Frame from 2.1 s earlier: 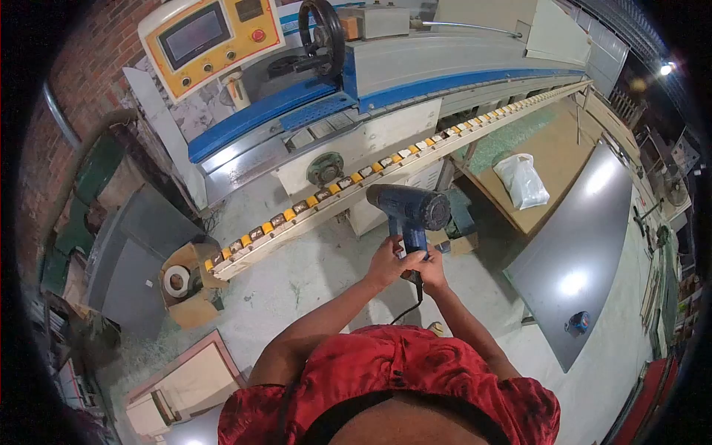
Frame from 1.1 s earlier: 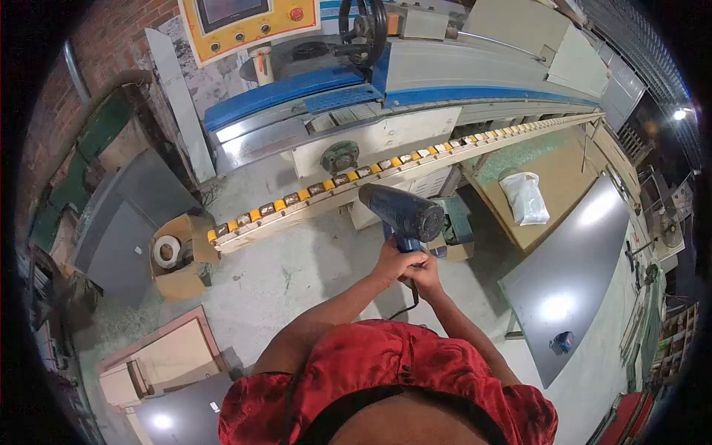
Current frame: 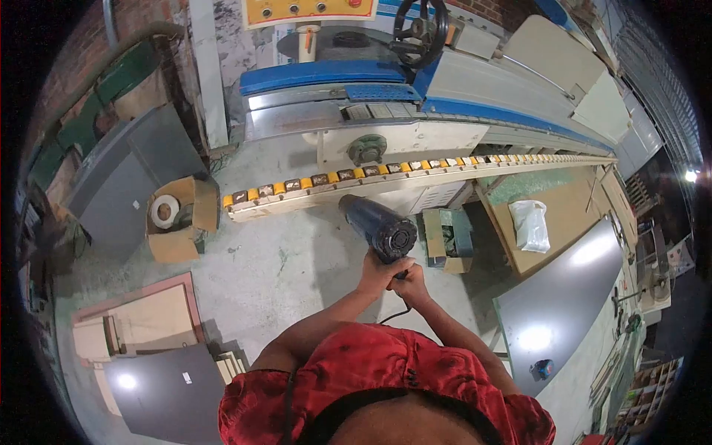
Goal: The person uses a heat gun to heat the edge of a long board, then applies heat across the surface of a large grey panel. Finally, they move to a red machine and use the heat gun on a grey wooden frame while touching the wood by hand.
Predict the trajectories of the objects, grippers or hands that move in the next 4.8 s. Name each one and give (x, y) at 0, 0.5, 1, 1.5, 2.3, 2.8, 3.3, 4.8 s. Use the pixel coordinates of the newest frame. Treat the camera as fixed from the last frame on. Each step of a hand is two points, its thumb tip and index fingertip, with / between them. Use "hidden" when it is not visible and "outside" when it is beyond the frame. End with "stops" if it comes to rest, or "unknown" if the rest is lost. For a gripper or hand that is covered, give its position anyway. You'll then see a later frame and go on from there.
blue corded heat gun: (382, 229) (396, 260) (384, 303) (369, 298) (309, 255) (303, 254) (312, 253) (324, 286)
left hand: (408, 262)/(396, 248) (421, 299)/(415, 289) (412, 343)/(405, 323) (395, 339)/(386, 317) (331, 293)/(332, 276) (327, 293)/(328, 276) (326, 300)/(325, 277) (320, 310)/(334, 299)
right hand: (386, 281)/(388, 274) (396, 321)/(403, 300) (382, 358)/(386, 327) (363, 353)/(368, 325) (313, 311)/(324, 275) (306, 315)/(314, 280) (304, 310)/(315, 287) unknown

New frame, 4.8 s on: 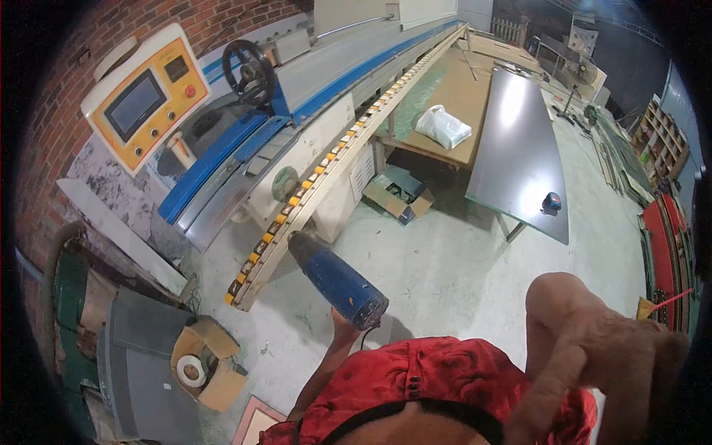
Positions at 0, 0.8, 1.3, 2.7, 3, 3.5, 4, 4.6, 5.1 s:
blue corded heat gun: (339, 283) (463, 240) (526, 236) (623, 222) (623, 221) (620, 195) (606, 173) (590, 167) (585, 167)
left hand: (352, 299)/(354, 286) (461, 249)/(469, 245) (531, 256)/(526, 249) (631, 239)/(629, 235) (628, 239)/(626, 235) (629, 209)/(628, 206) (617, 183)/(613, 184) (601, 174)/(596, 177) (594, 173)/(590, 176)

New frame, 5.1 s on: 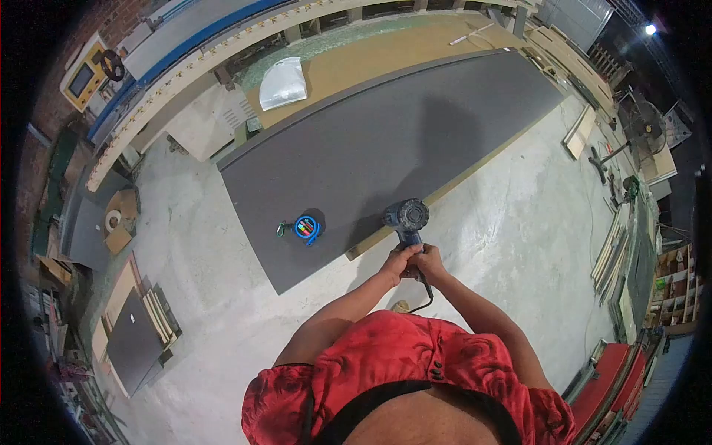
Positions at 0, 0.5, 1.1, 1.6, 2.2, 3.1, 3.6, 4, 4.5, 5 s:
right hand: (408, 257)/(408, 251) (408, 259)/(409, 251) (406, 263)/(411, 256) (405, 263)/(410, 259) (404, 264)/(410, 259) (404, 266)/(410, 258) (406, 268)/(411, 259) (410, 267)/(412, 259) (414, 267)/(415, 259) (420, 264)/(425, 254)

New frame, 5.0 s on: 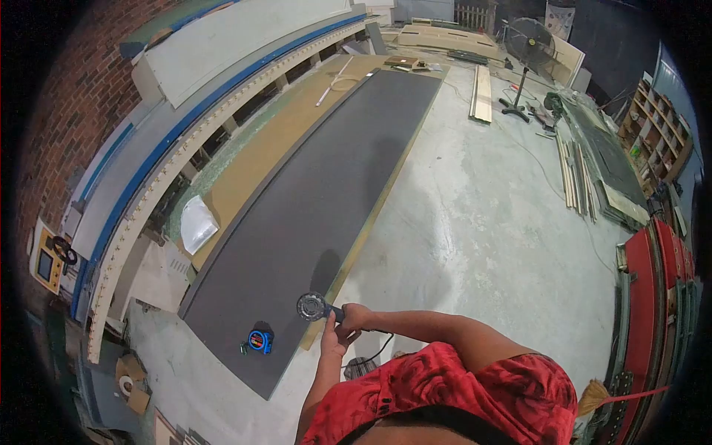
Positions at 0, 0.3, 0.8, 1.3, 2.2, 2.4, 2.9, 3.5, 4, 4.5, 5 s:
blue corded heat gun: (315, 307) (319, 293) (330, 258) (364, 200) (370, 200) (371, 200) (376, 184) (392, 159) stops
left hand: (330, 313)/(341, 313) (331, 323)/(336, 320) (321, 307)/(312, 304) (345, 301)/(320, 295) (351, 299)/(320, 292) stops
right hand: (342, 332)/(347, 321) (339, 324)/(346, 312) (343, 286)/(350, 282) (373, 224)/(380, 222) (380, 221)/(387, 219) (380, 222)/(388, 219) (385, 204)/(392, 204) (396, 177)/(402, 179) stops

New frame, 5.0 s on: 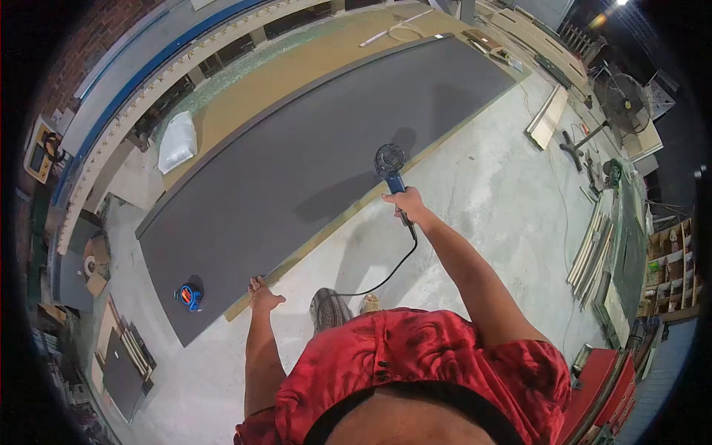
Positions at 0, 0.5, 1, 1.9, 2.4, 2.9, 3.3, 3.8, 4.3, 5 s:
blue corded heat gun: (390, 165) (395, 165) (407, 156) (427, 136) (447, 127) (451, 130) (453, 130) (454, 131) (461, 122) (477, 103)
right hand: (384, 195)/(395, 201) (390, 195)/(401, 198) (407, 184)/(414, 186) (428, 161)/(433, 165) (444, 149)/(448, 156) (449, 154)/(454, 159) (452, 153)/(456, 158) (455, 152)/(460, 157) (465, 142)/(469, 147) (476, 119)/(480, 125)

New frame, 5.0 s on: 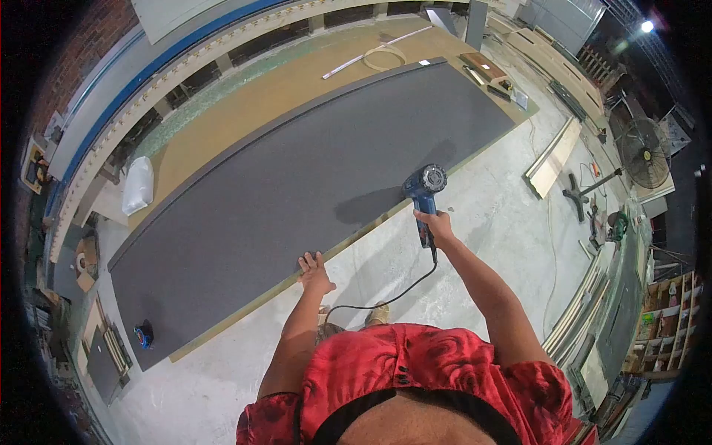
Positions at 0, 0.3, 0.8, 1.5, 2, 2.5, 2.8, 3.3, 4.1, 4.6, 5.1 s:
blue corded heat gun: (424, 187) (423, 187) (424, 185) (425, 187) (425, 188) (431, 188) (440, 177) (474, 150) (476, 154) (478, 153) (506, 127)
right hand: (416, 212)/(423, 219) (414, 212)/(422, 220) (413, 213)/(422, 220) (415, 215)/(424, 221) (415, 216)/(425, 222) (425, 216)/(432, 219) (436, 203)/(442, 208) (468, 169)/(471, 177) (474, 178)/(475, 178) (479, 174)/(479, 175) (502, 145)/(505, 149)

